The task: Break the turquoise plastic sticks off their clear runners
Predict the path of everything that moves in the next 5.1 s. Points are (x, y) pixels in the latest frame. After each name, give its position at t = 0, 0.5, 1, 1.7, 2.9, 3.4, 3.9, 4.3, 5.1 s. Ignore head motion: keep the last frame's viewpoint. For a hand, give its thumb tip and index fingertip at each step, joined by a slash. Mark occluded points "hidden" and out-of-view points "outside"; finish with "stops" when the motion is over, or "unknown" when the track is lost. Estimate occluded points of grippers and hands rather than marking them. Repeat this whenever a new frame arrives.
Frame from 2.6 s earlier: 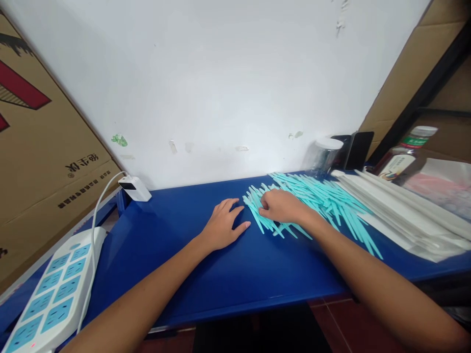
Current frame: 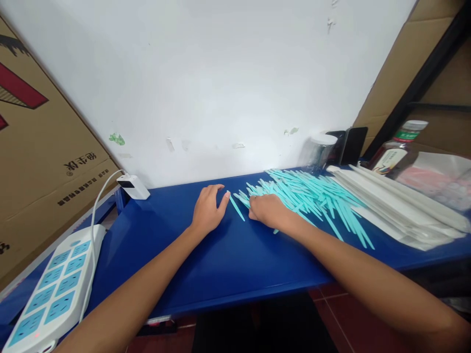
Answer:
pile of turquoise plastic sticks: (302, 199) (302, 199) (287, 202) (292, 208) (275, 215) (275, 215) (269, 214) (272, 217) (269, 218)
small bunch of turquoise sticks: hidden hidden (404, 217) (404, 217) (377, 250) (321, 235) (259, 218) hidden hidden
single turquoise plastic stick: hidden hidden hidden (290, 276) (290, 276) (290, 276) (290, 276) (290, 276) (303, 274)
left hand: (228, 194)/(226, 189) (237, 205)/(235, 199) (264, 219)/(249, 194) (245, 221)/(239, 199) (237, 239)/(232, 210) (235, 237)/(228, 212) (242, 219)/(221, 203) (246, 234)/(227, 205) (234, 237)/(214, 213)
right hand: (254, 208)/(255, 207) (246, 203)/(255, 201) (279, 174)/(284, 170) (263, 194)/(265, 185) (339, 221)/(353, 225) unknown

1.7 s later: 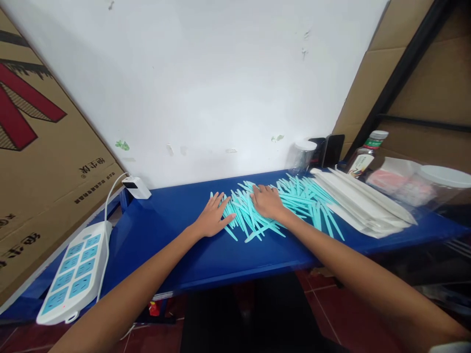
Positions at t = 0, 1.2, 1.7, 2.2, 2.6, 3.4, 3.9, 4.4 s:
pile of turquoise plastic sticks: (276, 206) (260, 211) (260, 211) (255, 210) (256, 212) (252, 212) (254, 211) (259, 209)
small bunch of turquoise sticks: (326, 218) (327, 234) (285, 223) (238, 210) hidden hidden hidden hidden
left hand: (235, 217)/(231, 198) (227, 231)/(224, 208) (226, 230)/(220, 209) (232, 215)/(215, 201) (235, 228)/(220, 203) (225, 230)/(209, 211) (212, 214)/(201, 201) (228, 202)/(222, 192)
right hand: (252, 194)/(254, 186) (315, 216)/(327, 219) unknown

